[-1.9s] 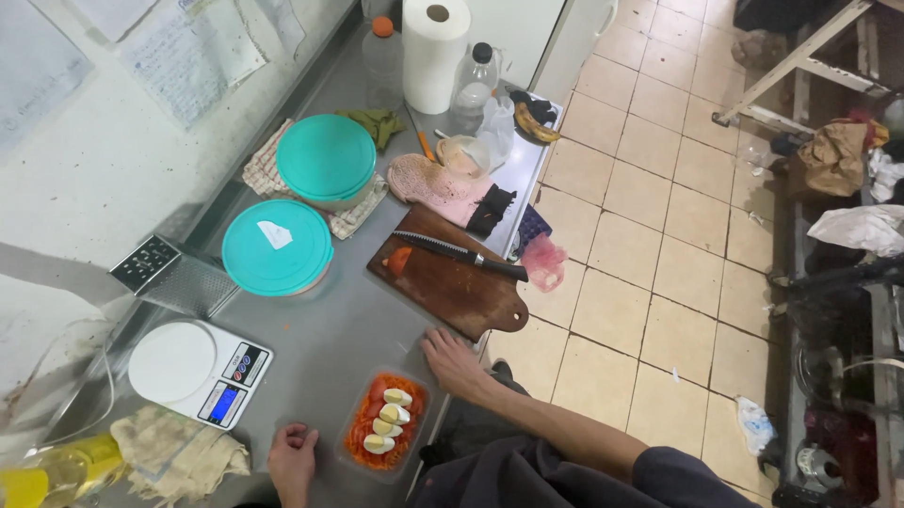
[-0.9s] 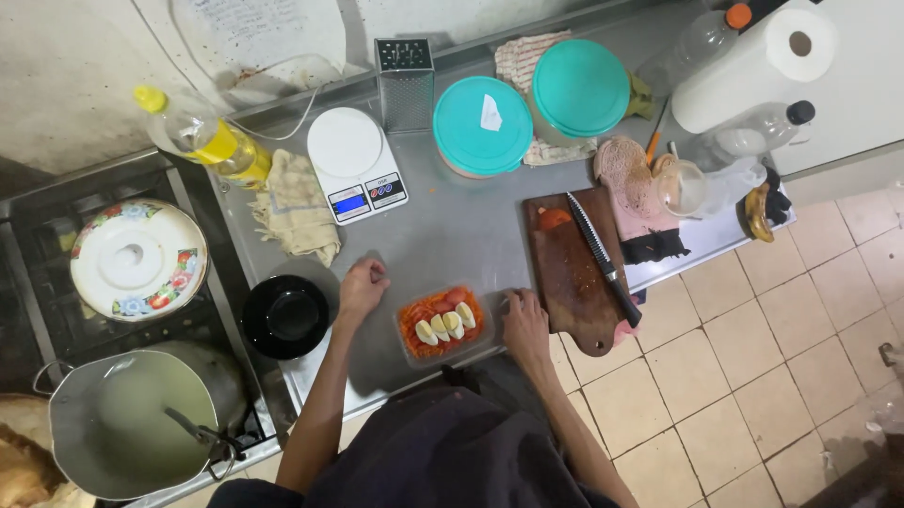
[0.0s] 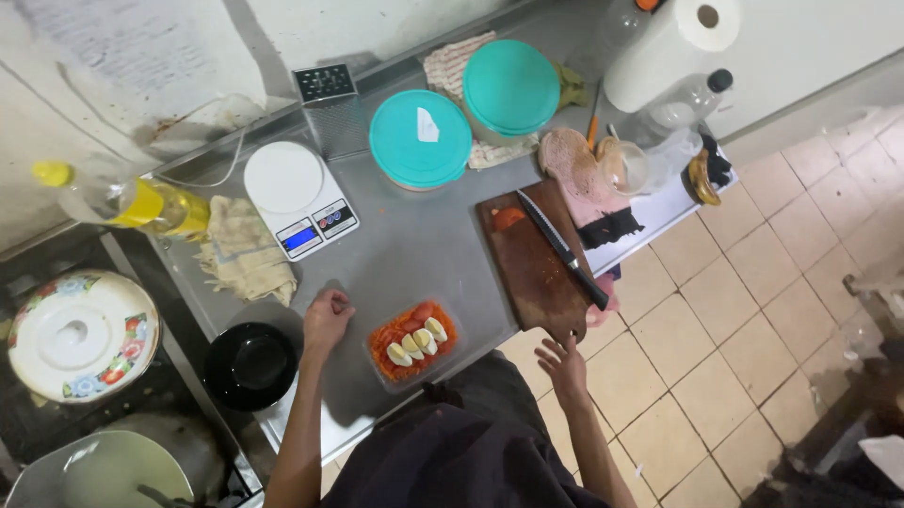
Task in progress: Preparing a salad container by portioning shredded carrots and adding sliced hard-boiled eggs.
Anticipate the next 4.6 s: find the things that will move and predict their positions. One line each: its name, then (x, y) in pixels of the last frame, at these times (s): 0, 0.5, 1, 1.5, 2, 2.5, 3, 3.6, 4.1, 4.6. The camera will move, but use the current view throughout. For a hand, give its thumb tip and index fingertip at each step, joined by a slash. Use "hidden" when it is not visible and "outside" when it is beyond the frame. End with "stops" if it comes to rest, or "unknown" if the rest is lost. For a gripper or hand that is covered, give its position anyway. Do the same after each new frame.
black bowl: (250, 365) (250, 365) (250, 365) (250, 365) (250, 365) (250, 365) (250, 365) (250, 365) (242, 329) (228, 299)
wooden cutting board: (535, 260) (541, 245) stops
left hand: (354, 312)/(346, 302) (348, 309)/(339, 298) (343, 310)/(337, 301) (343, 321)/(340, 313) (313, 380)/(309, 365) (414, 467)/(413, 445) (400, 377)/(402, 367) (362, 385)/(342, 372) (261, 351)/(243, 341) (266, 341)/(239, 338)
right hand: (565, 338)/(555, 340) (585, 311)/(575, 318) (584, 301)/(574, 305) (585, 308)/(577, 305) (537, 430)/(537, 423) outside (556, 435)/(556, 433) (582, 452)/(578, 453) (583, 426)/(581, 422) (549, 432)/(543, 432)

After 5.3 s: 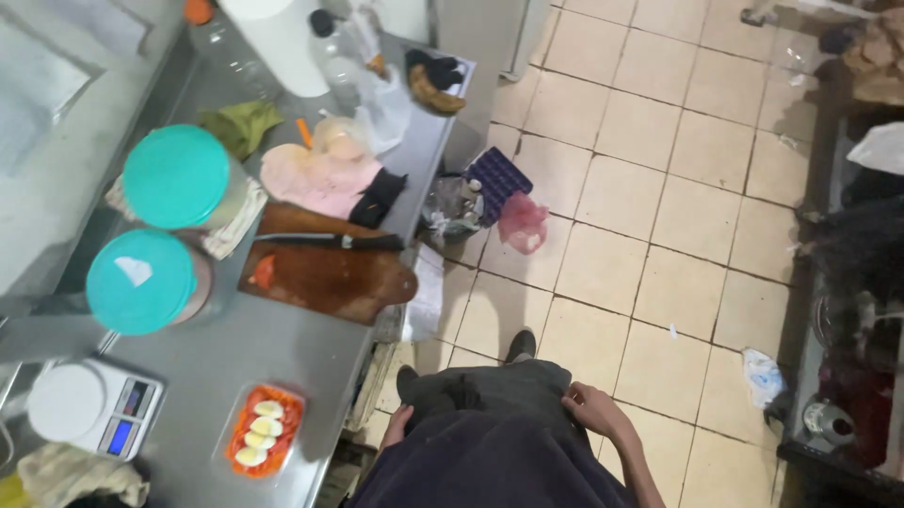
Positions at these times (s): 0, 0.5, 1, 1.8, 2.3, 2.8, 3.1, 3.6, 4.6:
roll of cling film: hidden hidden outside outside outside outside outside outside (524, 370)
left hand: (408, 401)/(411, 396) (500, 323)/(505, 311) unknown
right hand: (566, 400)/(570, 397) (784, 374)/(746, 345) outside/(895, 172) outside (885, 227)/(867, 243) outside outside outside (561, 307)/(534, 310)

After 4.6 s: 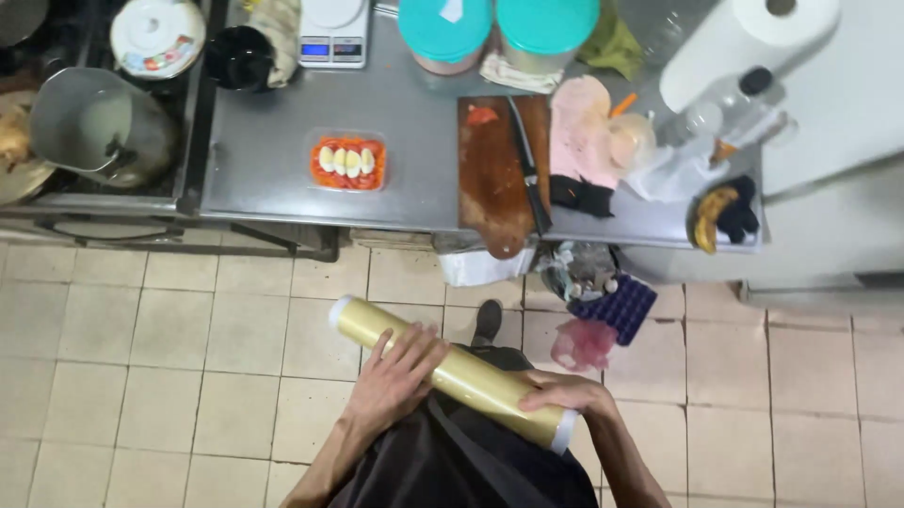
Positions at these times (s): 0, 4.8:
roll of cling film: (452, 373) (357, 205)
right hand: (520, 397)/(507, 372) (399, 223)/(401, 214)

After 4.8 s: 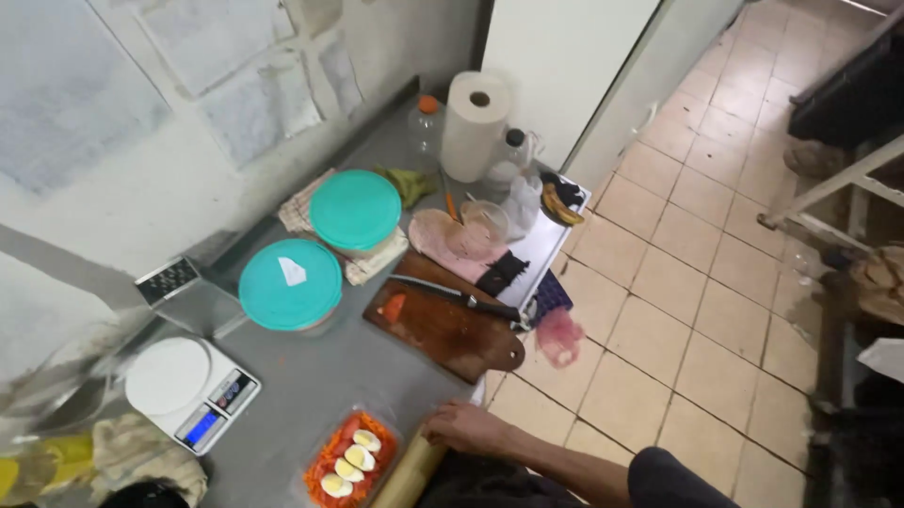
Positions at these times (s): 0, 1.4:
roll of cling film: (405, 480) outside

